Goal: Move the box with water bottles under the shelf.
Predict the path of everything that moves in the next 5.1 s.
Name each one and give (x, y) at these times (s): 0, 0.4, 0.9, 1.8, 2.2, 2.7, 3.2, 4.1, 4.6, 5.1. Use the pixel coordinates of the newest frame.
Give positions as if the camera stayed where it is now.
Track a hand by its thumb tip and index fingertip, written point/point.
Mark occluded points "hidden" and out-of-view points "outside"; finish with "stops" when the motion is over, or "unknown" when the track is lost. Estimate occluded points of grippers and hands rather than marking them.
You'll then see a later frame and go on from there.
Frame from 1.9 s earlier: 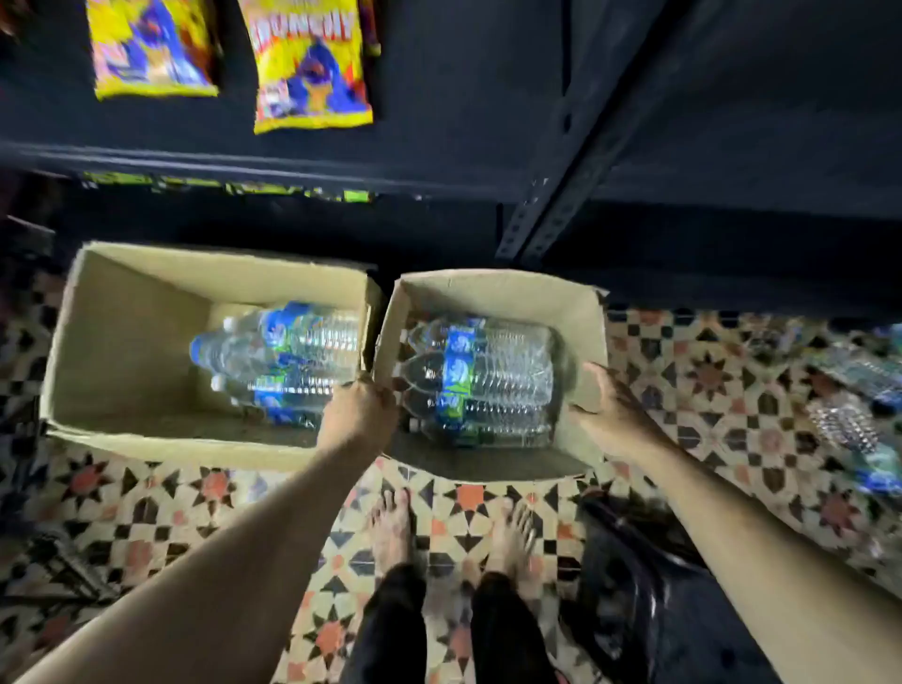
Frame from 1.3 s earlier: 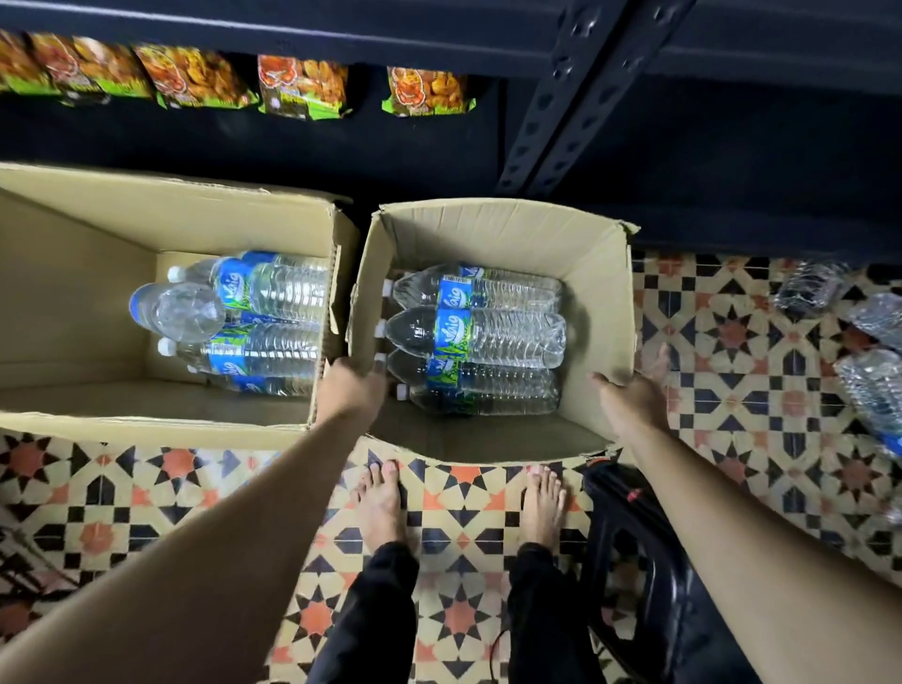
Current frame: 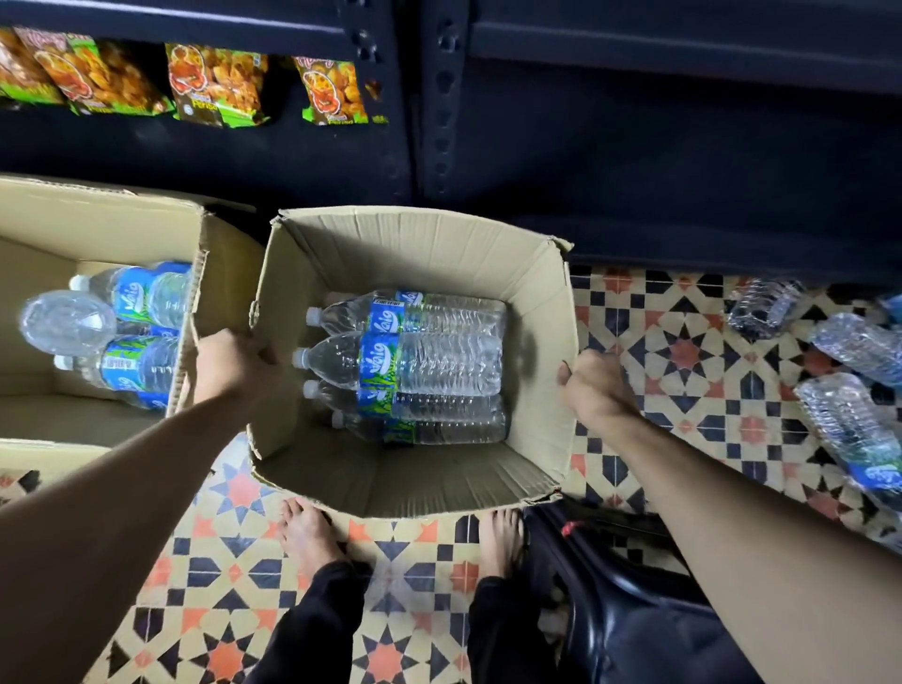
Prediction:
small square cardboard box: (416, 360) (498, 390) (574, 379) (607, 365) (605, 366) (666, 367) stops
large rectangular cardboard box: (113, 324) (113, 324) (113, 324) (113, 324) (113, 324) (113, 324) (113, 324) (3, 315) (91, 334) (190, 359)
left hand: (268, 353)/(258, 368) (393, 373)/(380, 381) (530, 351)/(511, 357) (593, 341)/(569, 347) (590, 338)/(581, 367) (510, 325)/(496, 310) outside outside (28, 340)/(13, 354) (8, 355)/outside
right hand: (573, 363)/(581, 375) (703, 396)/(719, 412) (824, 388)/(837, 408) (863, 363)/(879, 378) (867, 394)/(877, 395) (718, 359)/(721, 322) (164, 317)/(211, 283) (217, 315)/(252, 326) (254, 328)/(232, 351) (397, 350)/(400, 378)

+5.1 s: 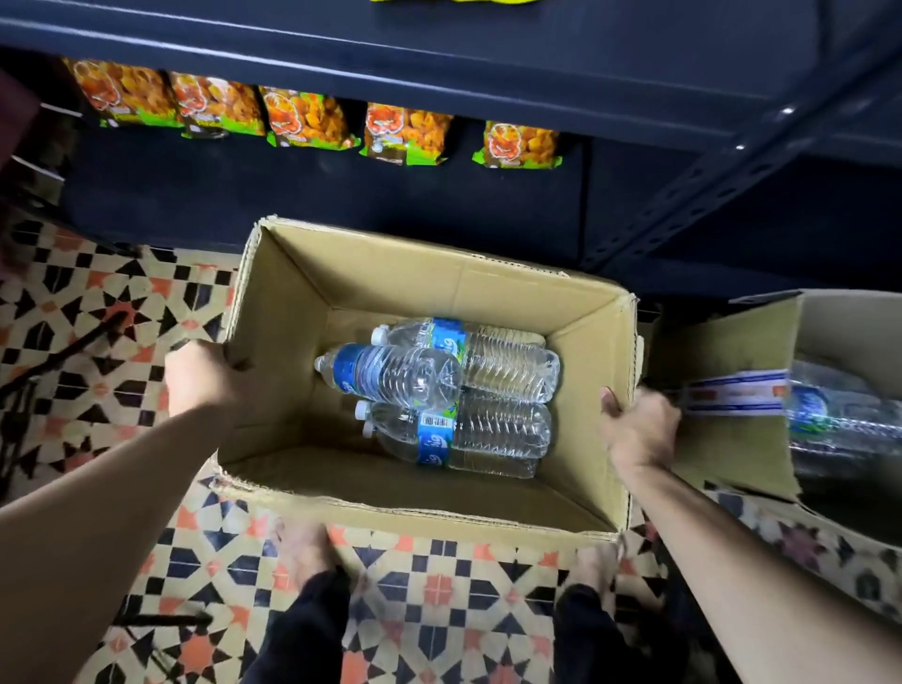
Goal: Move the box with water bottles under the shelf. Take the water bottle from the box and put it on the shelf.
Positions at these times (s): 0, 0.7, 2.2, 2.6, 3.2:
large rectangular cardboard box: (430, 384) (588, 397) (566, 374) (684, 379) (684, 379)
left hand: (251, 367)/(234, 375) (389, 425)/(383, 432) (448, 534)/(401, 498) unknown
right hand: (617, 388)/(622, 414) (749, 395)/(772, 421) (784, 406)/(781, 410) outside outside

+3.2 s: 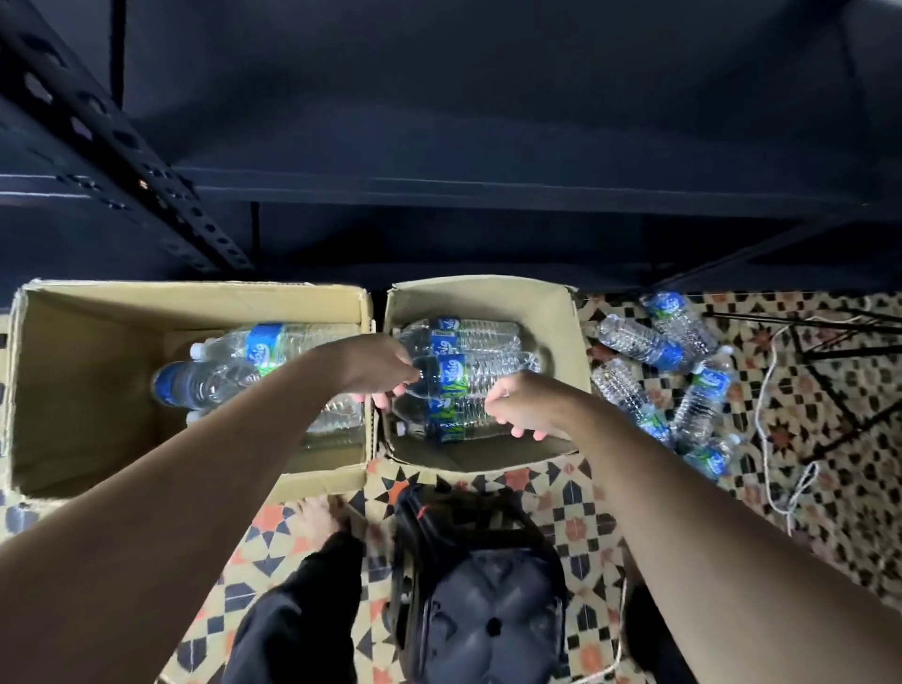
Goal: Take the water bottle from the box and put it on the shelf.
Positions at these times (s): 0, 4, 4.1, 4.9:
water bottle with blue label: (472, 372) (502, 373) (513, 366) (682, 351)
water bottle with blue label: (458, 409) (468, 407) (471, 409) (580, 363)
left hand: (416, 375)/(410, 386) (485, 382)/(468, 391) (488, 382)/(477, 390) (611, 351)/(557, 331)
right hand: (498, 407)/(486, 407) (504, 392)/(512, 346) (509, 387)/(524, 342) (632, 357)/(676, 315)

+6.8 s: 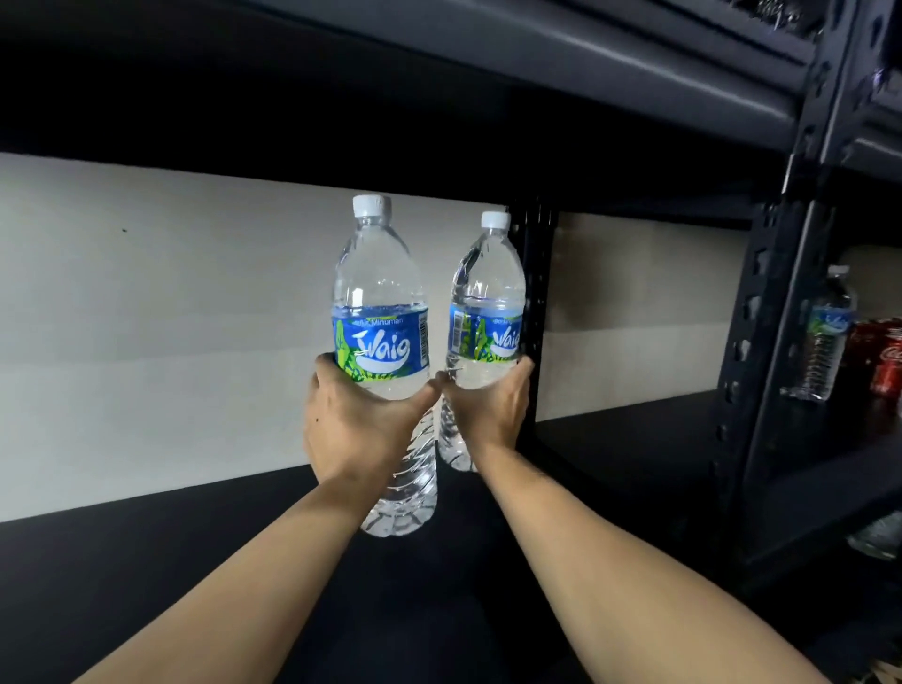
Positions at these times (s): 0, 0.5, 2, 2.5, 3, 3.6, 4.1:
water bottle with blue label: (483, 346) (482, 365) (471, 361) stops
water bottle with blue label: (385, 367) (373, 378) (411, 395) (411, 379) (406, 373) (396, 368) (394, 367)
left hand: (439, 374)/(356, 365) (422, 386)/(346, 371) (443, 400)/(369, 387) (440, 382)/(373, 372) (434, 460)/(374, 436) (419, 450)/(359, 415) (419, 451)/(359, 414)
right hand: (436, 376)/(501, 363) (436, 396)/(496, 378) (475, 482)/(500, 459) (474, 484)/(496, 458) (471, 486)/(494, 465) stops

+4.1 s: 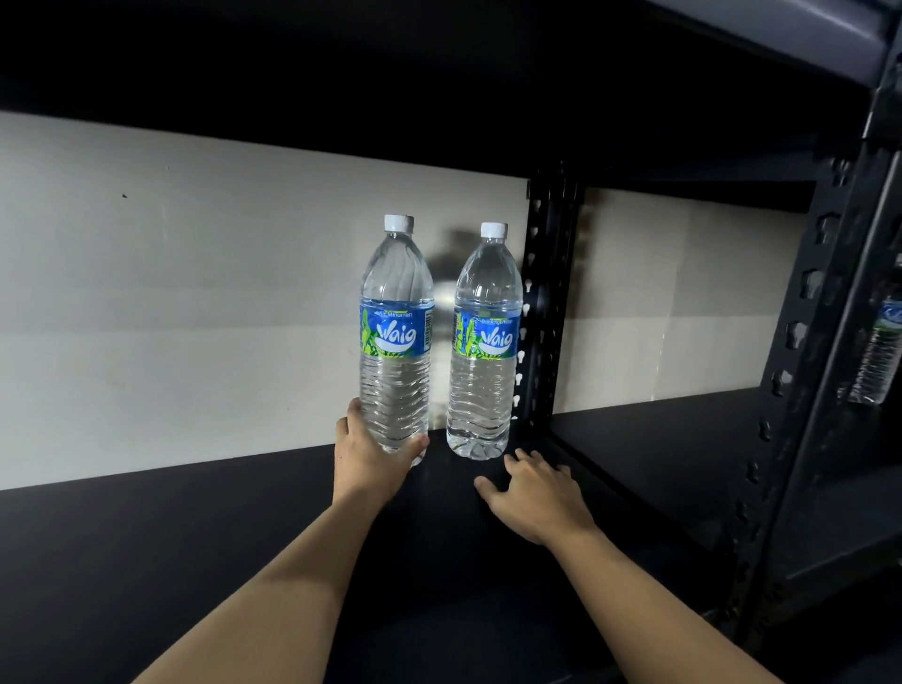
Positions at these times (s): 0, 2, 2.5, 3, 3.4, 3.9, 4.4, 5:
water bottle with blue label: (396, 344) hidden hidden hidden hidden (313, 322) stops
water bottle with blue label: hidden outside outside outside outside outside outside (289, 427)
right hand: (480, 476)/(507, 460) outside outside outside outside unknown

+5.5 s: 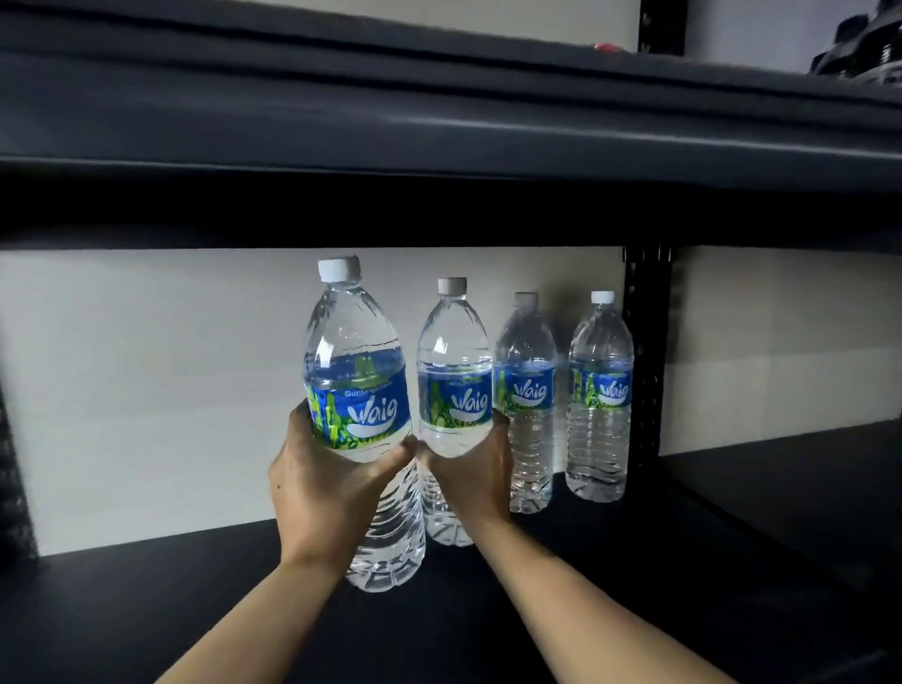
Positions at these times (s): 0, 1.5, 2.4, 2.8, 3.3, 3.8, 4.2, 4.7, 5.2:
water bottle with blue label: (455, 412) (434, 414) stops
water bottle with blue label: (362, 426) (341, 448) (345, 436) (343, 431) (342, 425) stops
left hand: (414, 439)/(345, 409) (388, 464)/(325, 428) (382, 450)/(327, 411) (384, 516)/(321, 489) (375, 512)/(316, 491) (367, 511)/(316, 498) (373, 523)/(319, 502) (325, 612)/(319, 593) outside
right hand: (414, 443)/(477, 408) (429, 549)/(467, 504) (436, 559)/(469, 517) (436, 557)/(467, 516) (435, 557)/(467, 517) (435, 558)/(466, 518) (437, 558)/(466, 522) (456, 589)/(460, 587) outside

